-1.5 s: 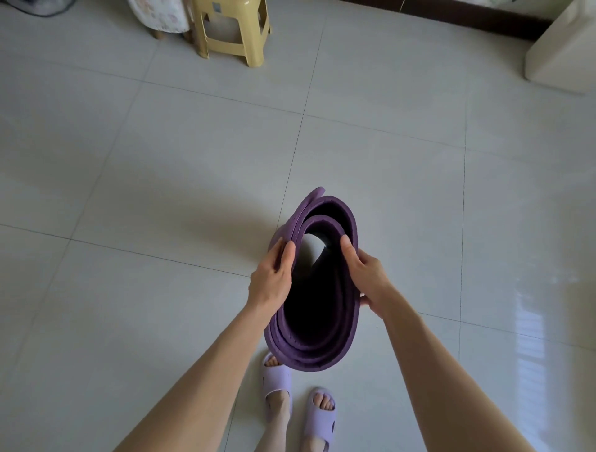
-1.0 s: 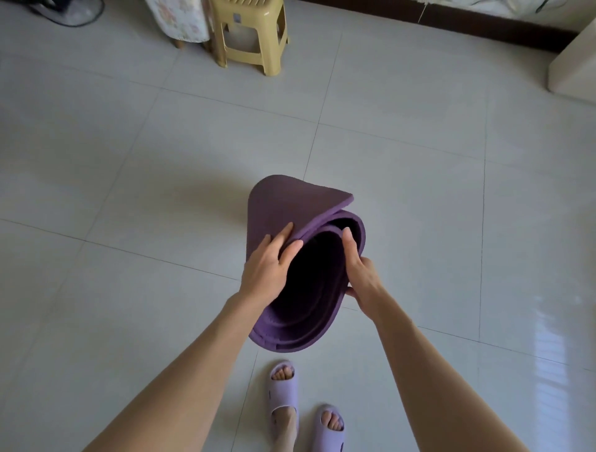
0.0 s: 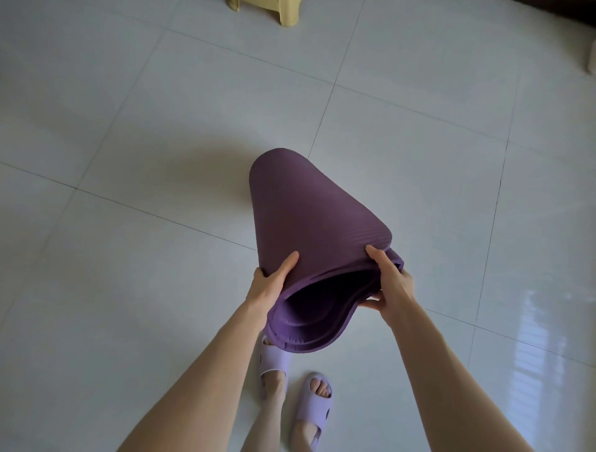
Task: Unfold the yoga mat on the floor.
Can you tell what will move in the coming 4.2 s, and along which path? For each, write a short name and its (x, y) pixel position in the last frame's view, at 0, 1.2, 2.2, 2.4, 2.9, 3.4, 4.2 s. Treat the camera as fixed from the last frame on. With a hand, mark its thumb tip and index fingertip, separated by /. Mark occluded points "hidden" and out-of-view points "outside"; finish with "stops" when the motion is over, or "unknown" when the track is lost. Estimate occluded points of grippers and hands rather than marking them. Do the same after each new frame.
purple yoga mat: (317, 238) (277, 227) (290, 246) (288, 253) (271, 260) (323, 267) (298, 256)
left hand: (298, 250)/(271, 266) (262, 273)/(242, 245) (266, 244)/(270, 249) (266, 249)/(258, 245) (254, 247)/(229, 241) (309, 268)/(298, 255) (233, 231)/(230, 231)
right hand: (363, 250)/(370, 256) (291, 279)/(317, 271) (295, 248)/(319, 237) (301, 253)/(317, 245) (296, 250)/(308, 244) (369, 280)/(393, 277) (255, 230)/(291, 217)

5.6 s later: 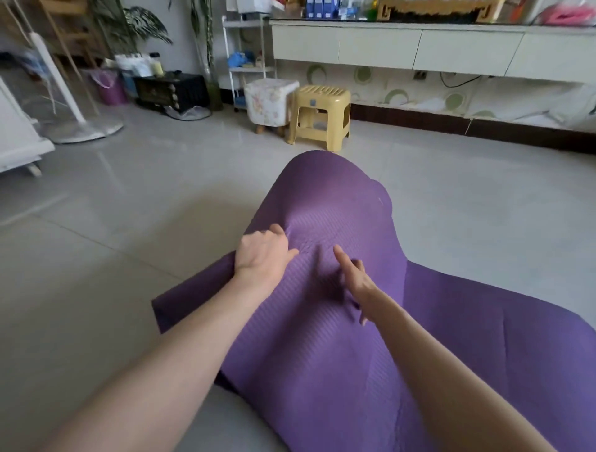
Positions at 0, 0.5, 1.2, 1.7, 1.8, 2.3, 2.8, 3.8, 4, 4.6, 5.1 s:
purple yoga mat: (359, 322) (379, 339) (383, 337) (366, 339) (366, 347) (353, 347) (352, 339) (331, 335) (332, 336) (346, 376) (346, 376)
left hand: (298, 243)/(273, 228) (307, 305)/(296, 304) (279, 259)/(249, 266) (283, 303)/(250, 284) (278, 306)/(244, 281) (226, 284)/(208, 279) (217, 262)/(189, 269) (183, 308)/(170, 294) (186, 311)/(164, 297) (232, 320)/(215, 303) (326, 358)/(302, 316)
right hand: (336, 246)/(353, 261) (318, 277)/(378, 277) (309, 284)/(360, 273) (314, 286)/(341, 275) (304, 286)/(331, 271) (266, 301)/(303, 282) (254, 286)/(282, 278) (203, 308)/(224, 284) (198, 309)/(216, 283) (251, 319)/(268, 287) (344, 366)/(369, 327)

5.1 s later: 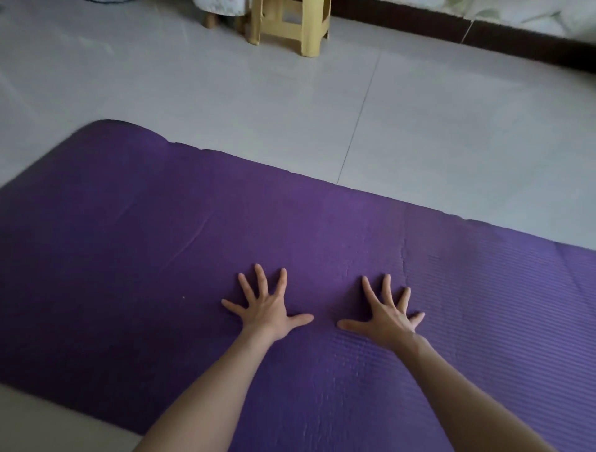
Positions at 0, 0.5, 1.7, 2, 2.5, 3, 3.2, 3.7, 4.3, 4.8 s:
left hand: (315, 316)/(283, 267) (314, 314)/(282, 267) (437, 383)/(418, 313) (434, 384)/(413, 313) (435, 386)/(409, 310) (434, 380)/(406, 307) (429, 390)/(401, 313) stops
right hand: (337, 323)/(364, 275) (341, 328)/(363, 276) (504, 420)/(541, 375) (497, 421)/(537, 377) (495, 408)/(532, 365) (494, 403)/(533, 364) stops

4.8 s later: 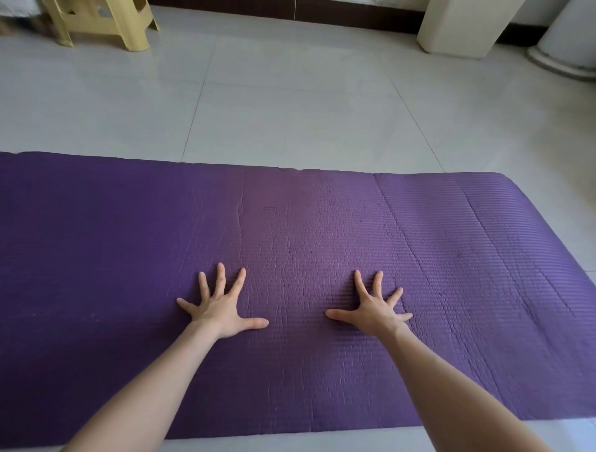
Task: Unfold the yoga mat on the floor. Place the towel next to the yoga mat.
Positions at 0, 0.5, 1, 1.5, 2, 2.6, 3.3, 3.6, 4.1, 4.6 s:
left hand: (270, 323)/(244, 268) (271, 323)/(244, 268) (269, 258)/(242, 227) unknown
right hand: (324, 313)/(354, 269) (323, 312)/(354, 269) (349, 258)/(367, 230) unknown

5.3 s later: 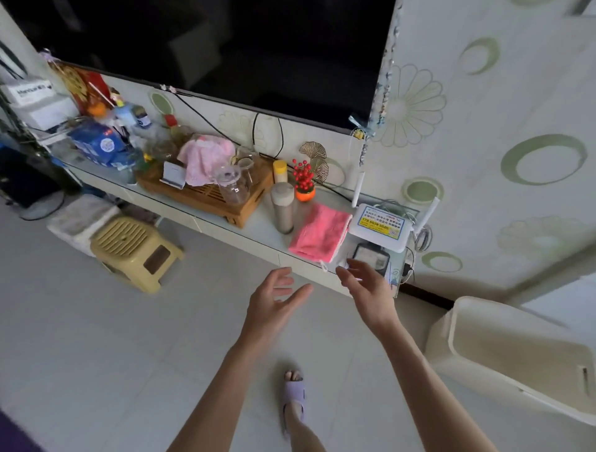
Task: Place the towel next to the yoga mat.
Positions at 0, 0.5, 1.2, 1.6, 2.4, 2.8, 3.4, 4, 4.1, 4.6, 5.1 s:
folded coral-pink towel: (320, 233) (320, 233) (320, 232) (315, 233) (355, 337) outside outside outside outside outside outside
left hand: (310, 288)/(297, 272) (299, 209)/(292, 212) (313, 223)/(305, 229) (311, 227)/(308, 226) (347, 326)/(345, 324) outside outside outside outside outside outside
right hand: (339, 269)/(343, 261) (322, 217)/(330, 218) (328, 217)/(342, 228) (327, 222)/(328, 231) (379, 339)/(371, 350) outside outside outside outside outside outside

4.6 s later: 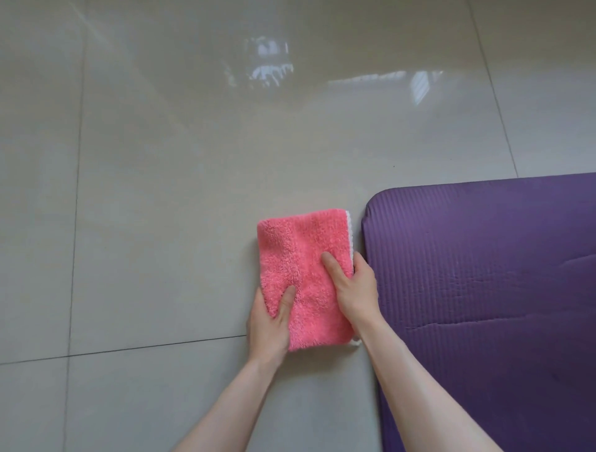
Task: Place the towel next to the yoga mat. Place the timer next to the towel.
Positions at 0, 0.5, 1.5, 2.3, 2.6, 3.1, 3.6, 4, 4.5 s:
left hand: (293, 285)/(284, 276) (237, 335)/(209, 318) unknown
right hand: (322, 252)/(326, 256) (340, 265)/(371, 244) unknown

